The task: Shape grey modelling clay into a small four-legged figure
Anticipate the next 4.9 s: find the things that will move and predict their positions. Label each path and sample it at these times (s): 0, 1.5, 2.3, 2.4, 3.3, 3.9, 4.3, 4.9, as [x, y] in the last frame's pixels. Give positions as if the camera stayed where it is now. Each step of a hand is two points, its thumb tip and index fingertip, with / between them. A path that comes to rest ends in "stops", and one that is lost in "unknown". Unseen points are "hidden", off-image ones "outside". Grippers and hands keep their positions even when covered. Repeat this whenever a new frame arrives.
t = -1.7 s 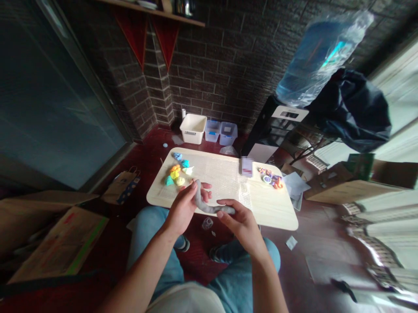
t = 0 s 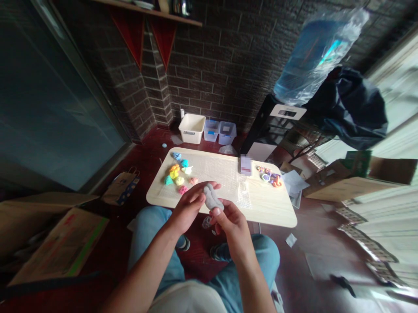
grey modelling clay: [212, 199] [221, 207] [222, 215] [222, 214] [218, 200] [215, 198] [217, 205] [228, 203]
left hand: [204, 194]/[210, 183] [218, 218]/[222, 197] [216, 219]/[217, 208] [217, 218]/[217, 209] [216, 204]/[223, 190] [225, 199]/[222, 187] [203, 187]/[219, 169] [215, 190]/[240, 178]
right hand: [215, 207]/[214, 202] [223, 217]/[225, 198] [221, 222]/[223, 211] [221, 221]/[223, 211] [219, 208]/[227, 192] [245, 198]/[237, 186] [229, 193]/[224, 173] [245, 177]/[234, 160]

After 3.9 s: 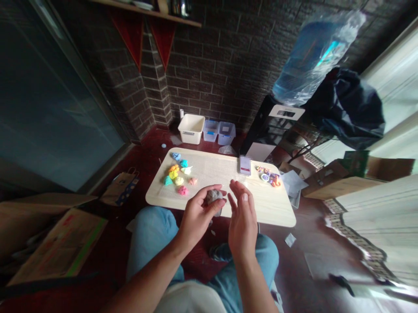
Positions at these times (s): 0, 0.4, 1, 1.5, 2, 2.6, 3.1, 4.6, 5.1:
grey modelling clay: [214, 198] [216, 205] [227, 202] [232, 205] [218, 201] [224, 210] [227, 211] [230, 211] [223, 215]
left hand: [224, 199]/[221, 187] [202, 187]/[218, 169] [214, 190]/[238, 177] [214, 180]/[232, 166] [210, 167]/[223, 157] [220, 178]/[231, 169] [220, 182]/[229, 172] [245, 216]/[243, 191] [211, 185]/[228, 172]
right hand: [244, 198]/[236, 186] [228, 193]/[223, 173] [244, 177]/[233, 160] [249, 175]/[241, 158] [237, 183]/[230, 167] [246, 189]/[237, 175] [247, 185]/[243, 169] [268, 177]/[255, 164] [248, 198]/[241, 177]

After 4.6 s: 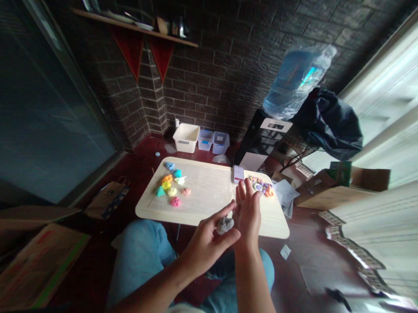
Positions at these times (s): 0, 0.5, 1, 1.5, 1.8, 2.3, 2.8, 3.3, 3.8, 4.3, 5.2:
grey modelling clay: [225, 225] [218, 230] [213, 234] [210, 230] [206, 227] [209, 213] [199, 204] [203, 203] [207, 209] [221, 219] [223, 212]
left hand: [239, 231]/[237, 204] [206, 198]/[223, 185] [204, 200]/[222, 186] [199, 197]/[216, 185] [197, 193]/[215, 183] [201, 189]/[212, 198] [193, 179]/[196, 193] [190, 179]/[207, 186] [199, 194]/[204, 190] [220, 214]/[227, 193] [215, 192]/[227, 173]
right hand: [261, 190]/[248, 176] [242, 212]/[235, 189] [238, 211]/[231, 187] [230, 206]/[226, 185] [225, 205]/[219, 185] [248, 190]/[237, 180] [205, 217]/[205, 220] [210, 215]/[207, 223] [220, 217]/[206, 231] [239, 180]/[228, 163] [236, 185]/[234, 169]

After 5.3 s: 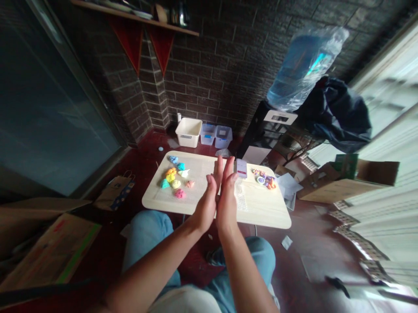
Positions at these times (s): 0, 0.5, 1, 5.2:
grey modelling clay: [224, 200] [218, 204] [199, 188] [213, 204]
left hand: [214, 176]/[227, 160] [213, 184]/[220, 180] [178, 174]/[195, 170] [205, 193]/[220, 194]
right hand: [234, 173]/[232, 158] [253, 166]/[240, 157] [218, 193]/[212, 196] [246, 177]/[240, 169]

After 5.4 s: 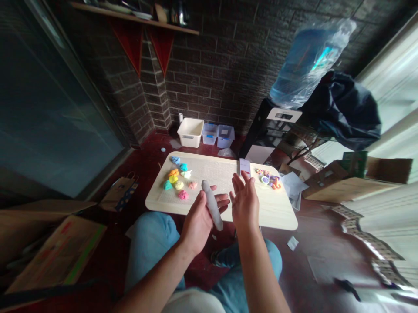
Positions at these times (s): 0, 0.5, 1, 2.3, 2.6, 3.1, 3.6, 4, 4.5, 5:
grey modelling clay: [212, 205] [213, 205] [217, 214] [205, 207] [200, 204] [198, 200] [213, 211] [227, 202] [227, 205] [224, 208]
left hand: [204, 190]/[216, 188] [204, 188]/[217, 181] [225, 208]/[225, 189] [201, 189]/[210, 191] [206, 188]/[209, 186] [198, 174]/[207, 197] [209, 187]/[219, 188] [220, 206]/[226, 201] [215, 219]/[224, 197] [216, 225]/[222, 201]
right hand: [254, 177]/[241, 169] [233, 187]/[221, 174] [241, 180]/[226, 180] [210, 215]/[208, 196] [210, 224]/[199, 202] [238, 204]/[225, 204] [216, 205]/[212, 189] [227, 208]/[228, 188] [233, 206]/[230, 190] [229, 209]/[224, 192]

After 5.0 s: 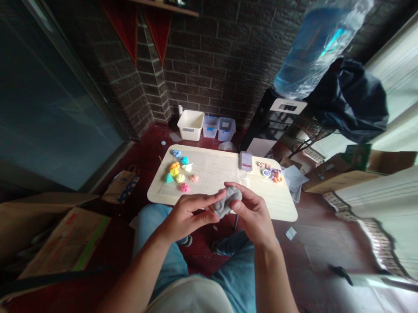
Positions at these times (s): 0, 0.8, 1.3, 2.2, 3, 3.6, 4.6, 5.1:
grey modelling clay: [227, 201] [230, 191] [224, 195] [224, 205] [224, 199] [222, 203] [226, 203] [224, 199]
left hand: [219, 217]/[224, 194] [220, 198]/[222, 186] [215, 199]/[217, 189] [216, 202]/[218, 196] [203, 189]/[228, 182] [208, 196]/[224, 192] [224, 210]/[222, 199] [220, 206]/[219, 191]
right hand: [232, 202]/[227, 185] [230, 197]/[236, 180] [228, 203]/[229, 188] [231, 206]/[230, 194] [236, 196]/[231, 188] [232, 200]/[227, 190] [230, 207]/[226, 193] [231, 208]/[227, 184]

